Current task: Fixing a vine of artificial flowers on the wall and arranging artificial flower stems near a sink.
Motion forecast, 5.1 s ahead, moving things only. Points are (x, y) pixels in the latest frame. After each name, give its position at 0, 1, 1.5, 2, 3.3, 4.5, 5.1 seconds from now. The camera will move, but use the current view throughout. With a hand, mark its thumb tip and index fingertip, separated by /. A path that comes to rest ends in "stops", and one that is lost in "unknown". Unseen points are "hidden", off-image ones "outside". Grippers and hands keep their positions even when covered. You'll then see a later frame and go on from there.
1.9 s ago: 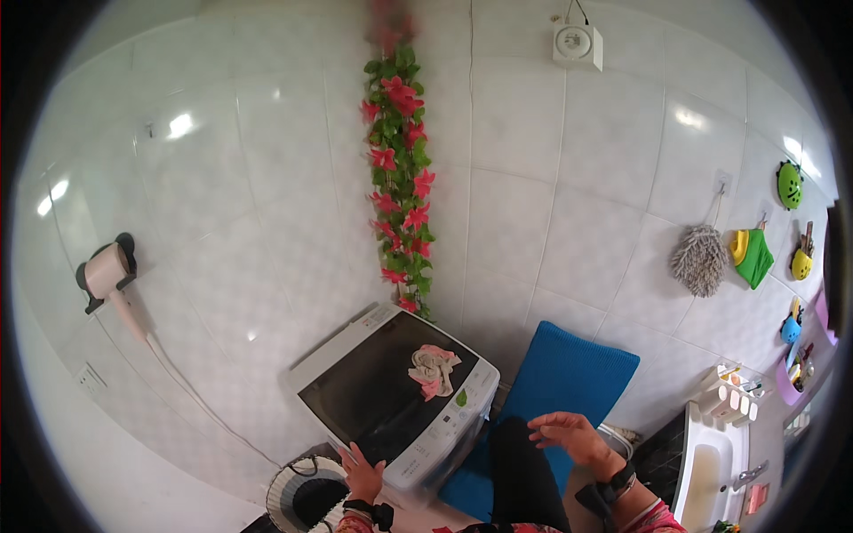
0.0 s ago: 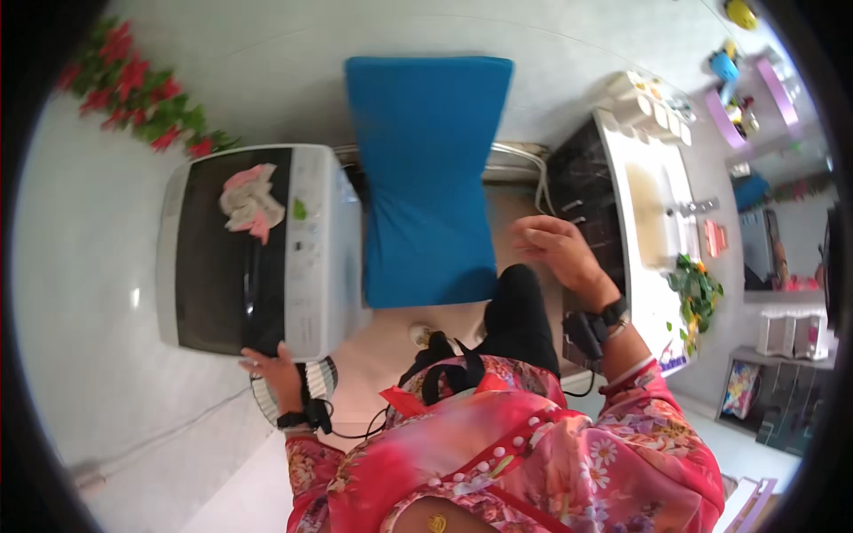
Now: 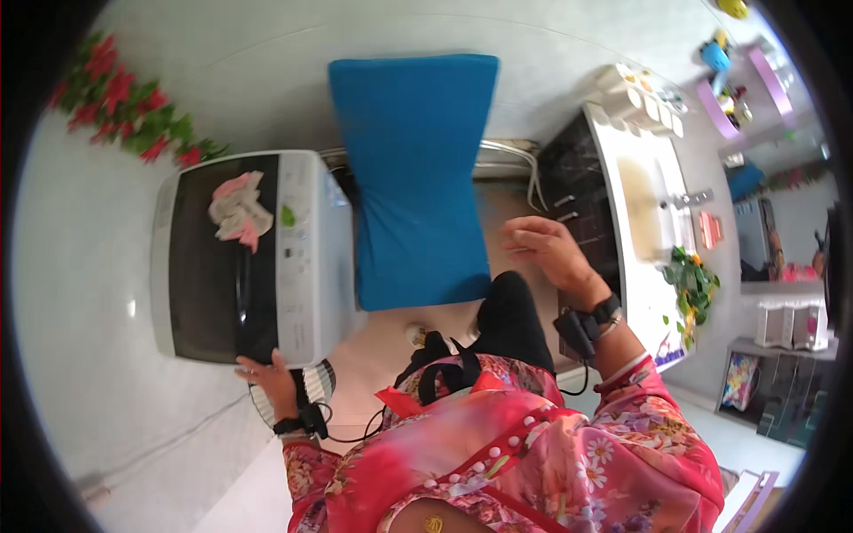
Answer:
left hand: (274, 349)/(236, 357) (160, 310)/(145, 299) unknown
right hand: (519, 233)/(508, 231) (696, 108)/(681, 96) unknown

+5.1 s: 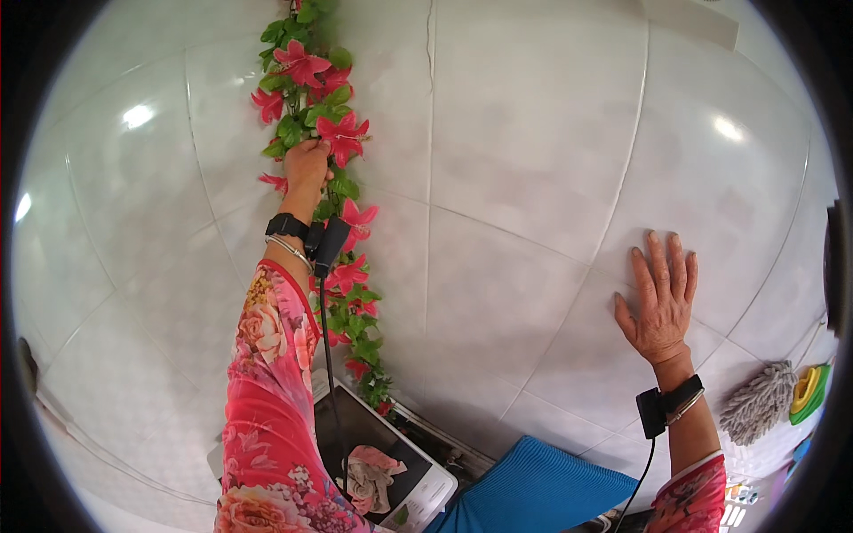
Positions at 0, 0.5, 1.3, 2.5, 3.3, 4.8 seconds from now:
pink artificial flower vine: (333, 187) (328, 189) (342, 153) (341, 159) (339, 169) (334, 155)
left hand: (326, 138)/(326, 140) (305, 129)/(296, 115) (332, 90)/(324, 69) (328, 79)/(334, 70) (342, 80)/(305, 75) (312, 89)/(311, 80)

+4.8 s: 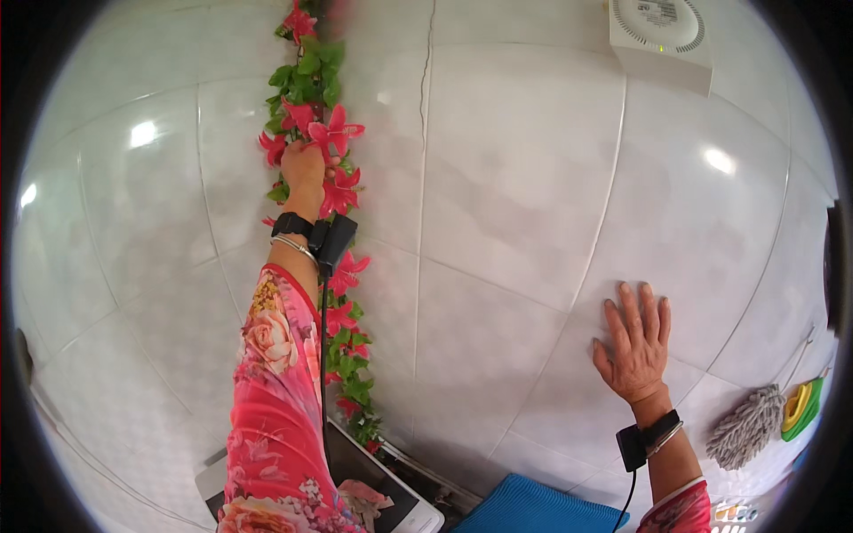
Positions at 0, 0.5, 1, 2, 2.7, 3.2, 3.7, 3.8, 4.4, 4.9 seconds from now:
pink artificial flower vine: (333, 207) (325, 226) (299, 264) stops
left hand: (315, 145)/(315, 135) (306, 166)/(285, 149) (222, 338)/(215, 317) outside outside unknown
right hand: (607, 336)/(613, 301) (608, 341)/(615, 304) (604, 364)/(615, 324) unknown

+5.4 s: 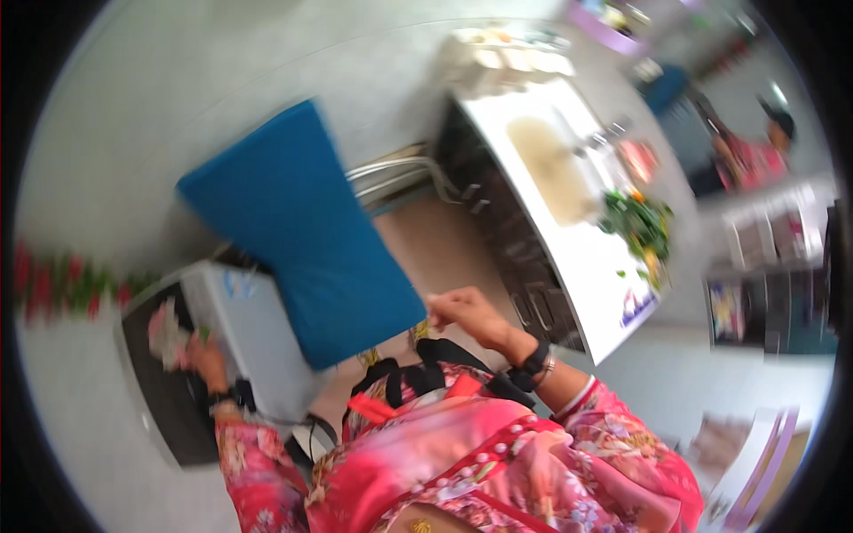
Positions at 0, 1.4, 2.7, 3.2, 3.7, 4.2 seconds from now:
pink and grey cloth: (168, 334) (168, 334) (196, 374) (185, 440) (144, 373) (156, 304)
small loose green leaf: (203, 332) (183, 378) (181, 398) stops
left hand: (220, 327)/(212, 320) (165, 383)/(163, 375) (188, 399)/(171, 380) (170, 444)/(156, 446) (134, 372)/(128, 369) (140, 306)/(133, 295)
right hand: (439, 295)/(440, 316) (376, 333)/(379, 354) (289, 361)/(304, 376) (253, 373)/(271, 385) (247, 354)/(260, 369) (254, 342)/(265, 355)

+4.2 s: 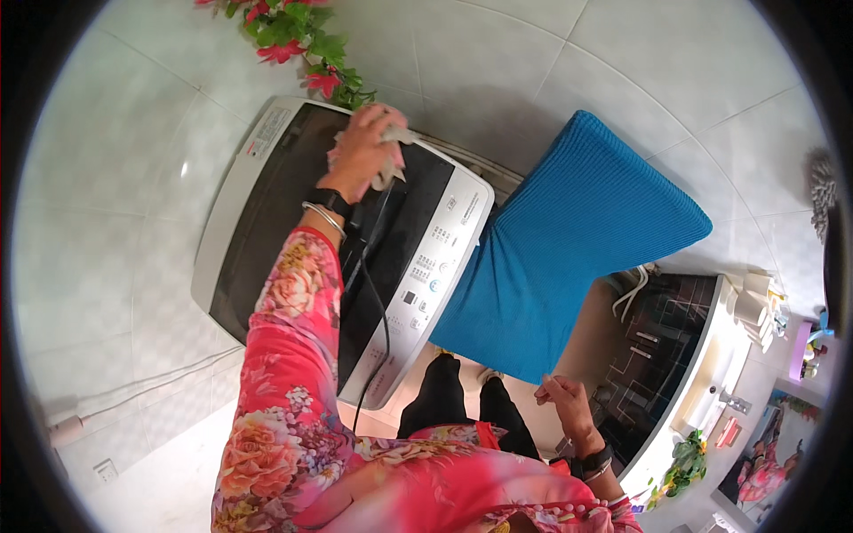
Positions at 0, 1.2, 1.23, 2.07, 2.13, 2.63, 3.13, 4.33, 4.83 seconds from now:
pink and grey cloth: (377, 144) (226, 387) (224, 373) (385, 284) (404, 259) (420, 252) (498, 393) (645, 464) (644, 451)
left hand: (387, 141)/(395, 119) (223, 398)/(210, 383) (219, 385)/(205, 370) (411, 307)/(417, 274) (430, 275)/(439, 242) (454, 295)/(475, 268) (543, 411)/(553, 395) (687, 457)/(685, 452) (686, 443)/(684, 439)
right hand: (548, 374)/(540, 391) (567, 434)/(562, 444) (565, 434)/(560, 443) (574, 397)/(568, 408) (578, 399)/(571, 410) (593, 409)/(583, 419) (654, 424)/(641, 430) (672, 478)/(682, 475) (678, 473)/(685, 467)

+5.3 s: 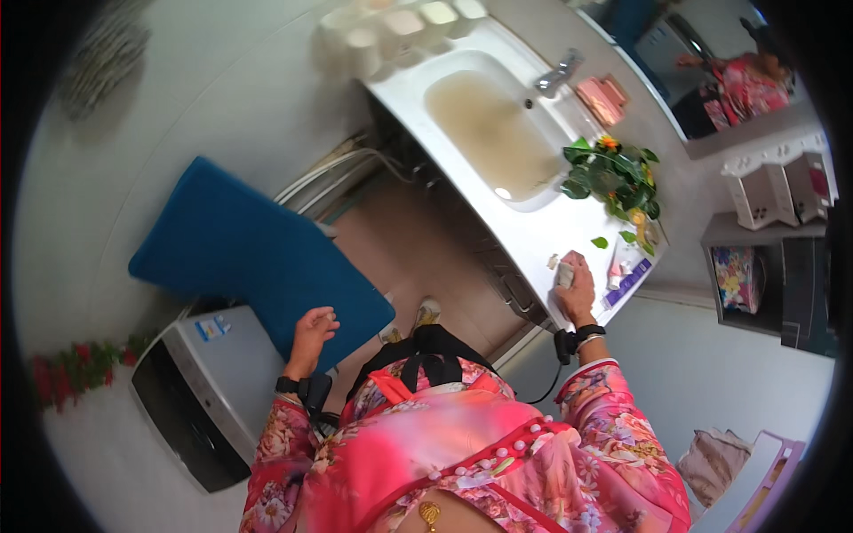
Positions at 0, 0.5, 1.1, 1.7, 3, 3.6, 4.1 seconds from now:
artificial stem with broad green leaves: (586, 180) (586, 180) (593, 177) (594, 175) (550, 66) (514, 99) (515, 110)
leafy artificial stem with orange flowers: (617, 177) (617, 177) (617, 177) (617, 177) (617, 177) (621, 167) (673, 167)
left hand: (328, 309)/(332, 305) (286, 330)/(290, 327) (397, 198)/(396, 198) (608, 117)/(609, 126) (646, 28)/(648, 33) (618, 34)/(620, 41) (612, 38)/(616, 48)
right hand: (560, 284)/(572, 256) (541, 264)/(548, 253) (608, 134)/(604, 126) (663, 125)/(663, 119) (696, 228)/(692, 227) (677, 160)/(679, 158) (724, 157)/(722, 157)

